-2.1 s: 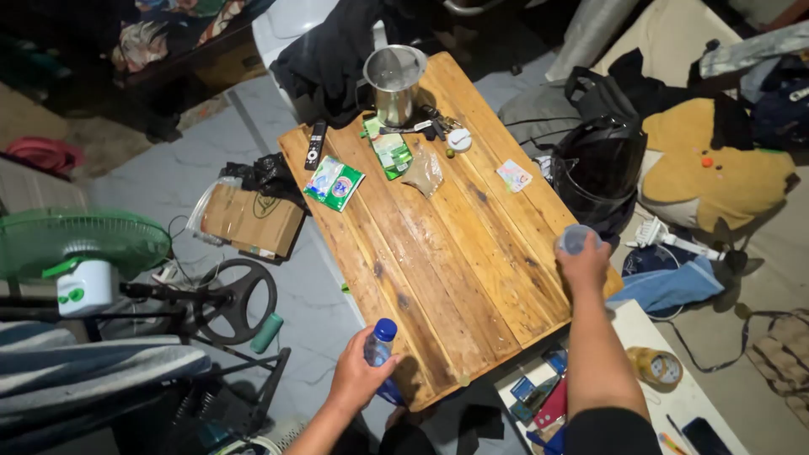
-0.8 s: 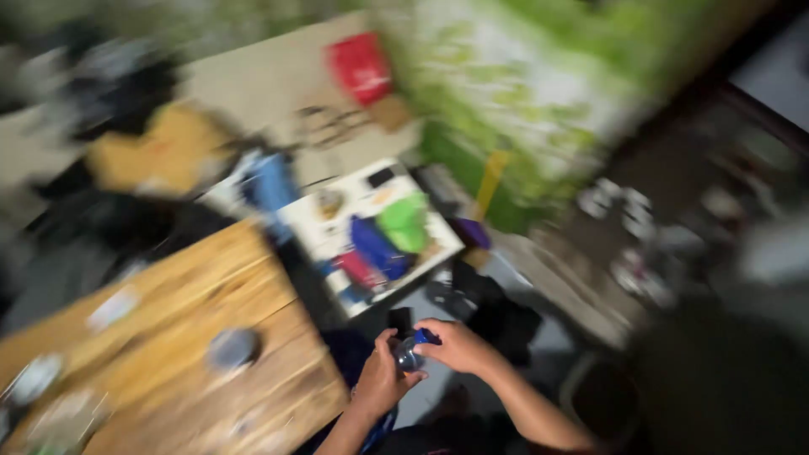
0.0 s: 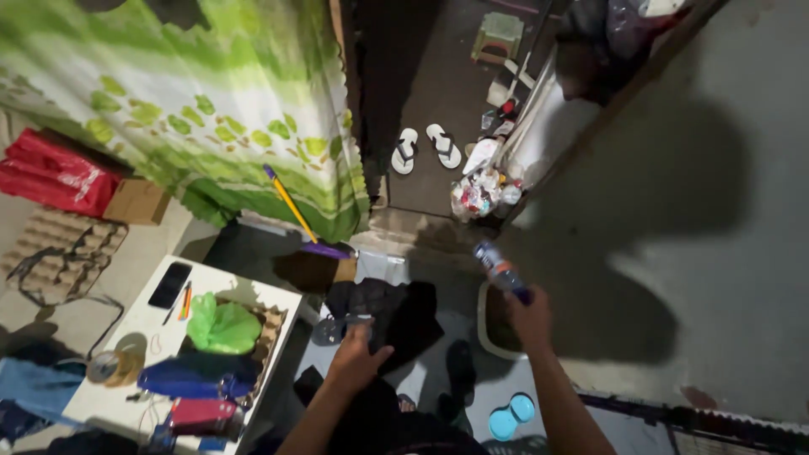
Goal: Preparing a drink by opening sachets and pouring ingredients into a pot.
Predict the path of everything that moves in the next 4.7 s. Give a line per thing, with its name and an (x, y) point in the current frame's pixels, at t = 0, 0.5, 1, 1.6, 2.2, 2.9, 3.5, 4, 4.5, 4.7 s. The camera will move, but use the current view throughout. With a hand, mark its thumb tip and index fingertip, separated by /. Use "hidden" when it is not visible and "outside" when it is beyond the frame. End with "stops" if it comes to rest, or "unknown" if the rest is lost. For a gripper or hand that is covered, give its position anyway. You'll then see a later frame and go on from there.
small plastic bottle with blue cap: (502, 272) (512, 173) hidden hidden hidden hidden hidden hidden hidden hidden
left hand: (390, 351)/(369, 321) (381, 247)/(363, 224) (379, 221)/(360, 207) (365, 231)/(349, 231) outside outside outside outside outside outside
right hand: (508, 295)/(518, 292) (508, 184)/(522, 178) (506, 146)/(514, 140) (452, 161)/(458, 153) (279, 370)/(268, 372) outside outside outside outside outside

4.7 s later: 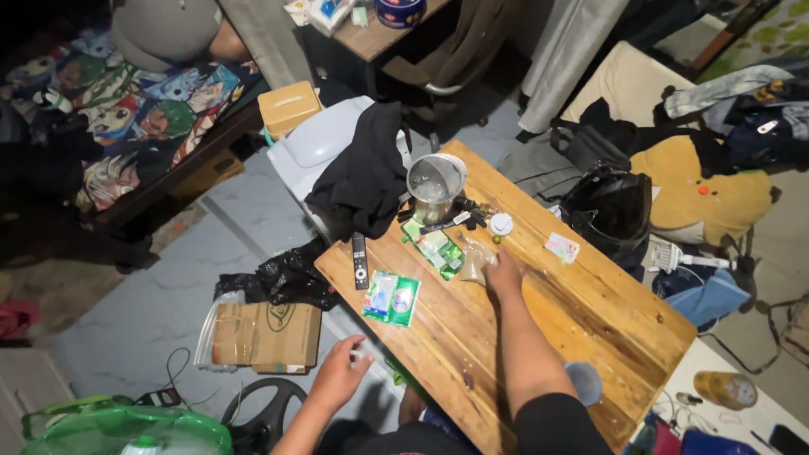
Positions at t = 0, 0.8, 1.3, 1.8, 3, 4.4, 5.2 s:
clear plastic bag of brown powder: (478, 259) (460, 298) (454, 292) (450, 314) (433, 326) (411, 305) (397, 297)
small white and pink packet: (561, 248) (561, 248) (561, 248) (561, 248) (561, 248) (556, 248) (495, 268)
left hand: (371, 359)/(362, 338) (452, 289)/(459, 266) (451, 268)/(448, 265) (456, 297)/(448, 287) (431, 315)/(429, 310) (412, 299)/(399, 299) (396, 298)/(383, 298)
right hand: (488, 261)/(501, 243) (472, 289)/(473, 280) (467, 280)/(467, 276) (462, 301)/(463, 295) (437, 317)/(438, 314) (547, 266)/(562, 239) (502, 278)/(500, 261)

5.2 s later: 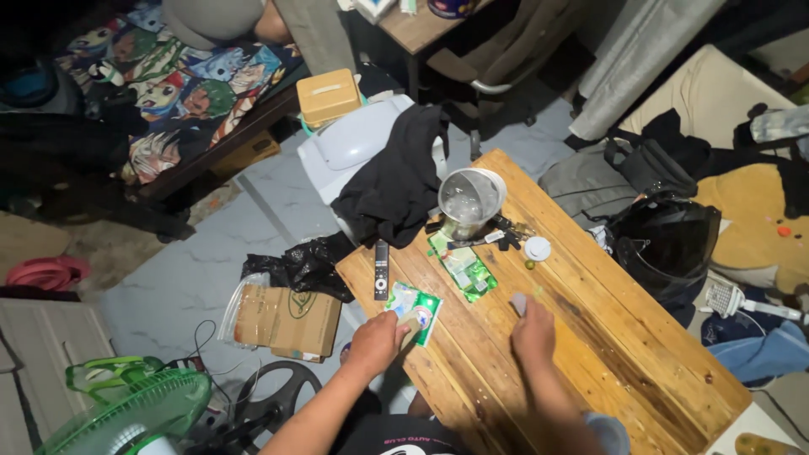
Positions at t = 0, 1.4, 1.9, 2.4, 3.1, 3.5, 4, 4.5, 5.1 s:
clear plastic bag of brown powder: (410, 322) (239, 238) (255, 185) (270, 132) (295, 44) (293, 43) (297, 33) (313, 77) (372, 266)
small white and pink packet: (520, 303) (246, 243) (244, 182) (256, 118) (311, 26) (390, 16) (412, 32) stops
left hand: (407, 329)/(393, 326) (241, 247)/(250, 256) (238, 177)/(266, 192) (268, 142)/(282, 153) (306, 20)/(313, 41) (295, 37)/(295, 61) (293, 37)/(293, 46) (317, 67)/(331, 62) (365, 259)/(378, 254)
right hand: (525, 316)/(526, 297) (256, 260)/(259, 224) (239, 196)/(225, 159) (248, 139)/(245, 94) (290, 20)/(302, 0) (380, 14)/outside (390, 23)/(398, 17) (325, 83)/(332, 77) (360, 283)/(377, 264)

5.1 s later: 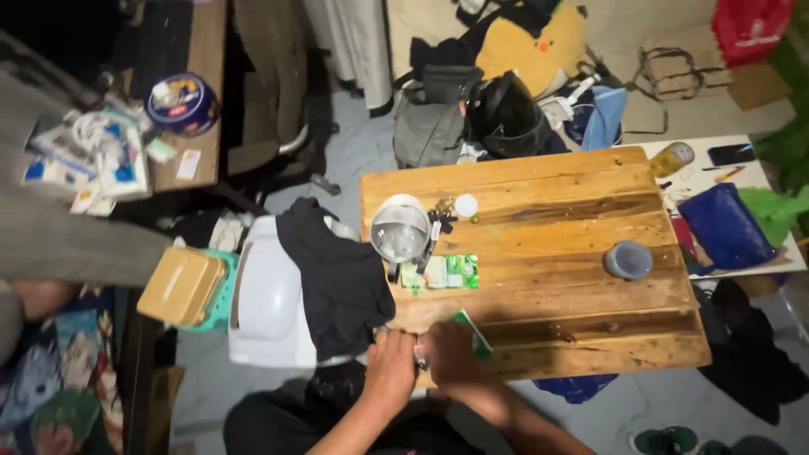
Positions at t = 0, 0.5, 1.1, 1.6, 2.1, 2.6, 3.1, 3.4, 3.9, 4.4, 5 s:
clear plastic bag of brown powder: (420, 354) (437, 388) (408, 314) (417, 306) hidden hidden hidden hidden hidden hidden hidden
light green spouted pouch: (444, 272) (444, 272) (437, 266) (474, 273) (432, 301) (375, 389) (311, 443) (256, 452) (233, 423) (236, 388) (387, 376)
left hand: (410, 357)/(413, 341) (438, 387)/(424, 378) (419, 321)/(406, 312) (433, 316)/(419, 312) (426, 334)/(418, 326) (342, 416)/(340, 398) outside outside outside/(234, 446) (247, 441)/(246, 426) (379, 397)/(382, 393)
right hand: (427, 375)/(418, 348) (440, 387)/(436, 386) (456, 276)/(458, 241) (507, 272)/(504, 263) (453, 334)/(441, 322) (355, 380)/(345, 374) (252, 439)/(249, 433) outside/(192, 454) (163, 453)/(158, 441) (215, 425)/(209, 420) (396, 398)/(385, 379)

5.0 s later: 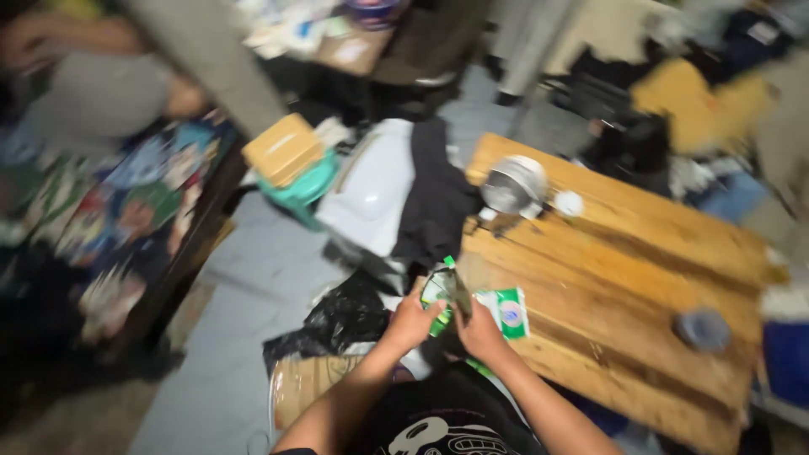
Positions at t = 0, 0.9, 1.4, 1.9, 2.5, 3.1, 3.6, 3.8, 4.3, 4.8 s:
light green spouted pouch: (442, 296) outside outside outside outside hidden hidden hidden hidden hidden
left hand: (441, 300)/(441, 301) outside outside outside outside outside outside outside outside outside
right hand: (454, 308)/(453, 289) outside outside outside outside outside outside outside outside outside

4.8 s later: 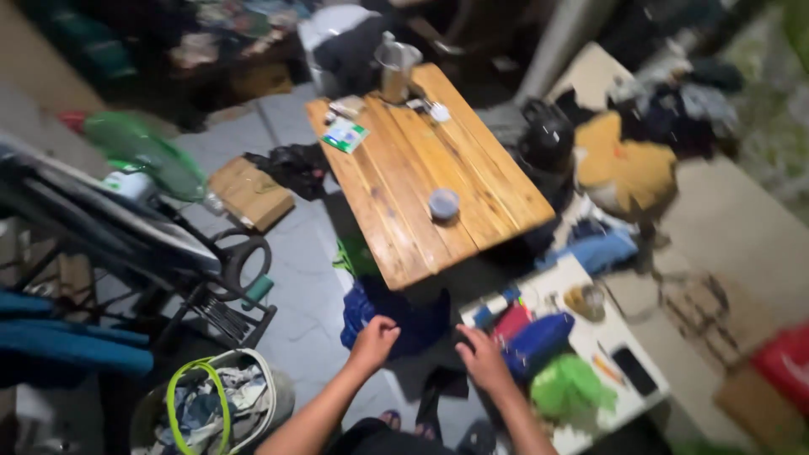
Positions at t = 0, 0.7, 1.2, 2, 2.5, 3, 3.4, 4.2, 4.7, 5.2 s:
green and white sachet: (345, 134) (345, 134) (345, 134) (345, 134) (346, 131) (351, 126) (361, 139) (357, 181) (307, 338) outside
left hand: (398, 329)/(391, 324) (323, 236)/(318, 235) (294, 150)/(291, 155) (298, 152)/(295, 155) (338, 134)/(338, 136) (335, 118)/(336, 124) (329, 120)/(331, 126) (365, 173)/(364, 182) (296, 311)/(307, 319) (224, 448)/outside
right hand: (461, 349)/(463, 329) (393, 276)/(398, 261) (358, 198)/(370, 186) (415, 124)/(426, 114) (395, 155)/(394, 156) (361, 123)/(376, 124) (366, 132)/(372, 140) (339, 159)/(354, 157) (287, 343)/(297, 351) (219, 452)/outside

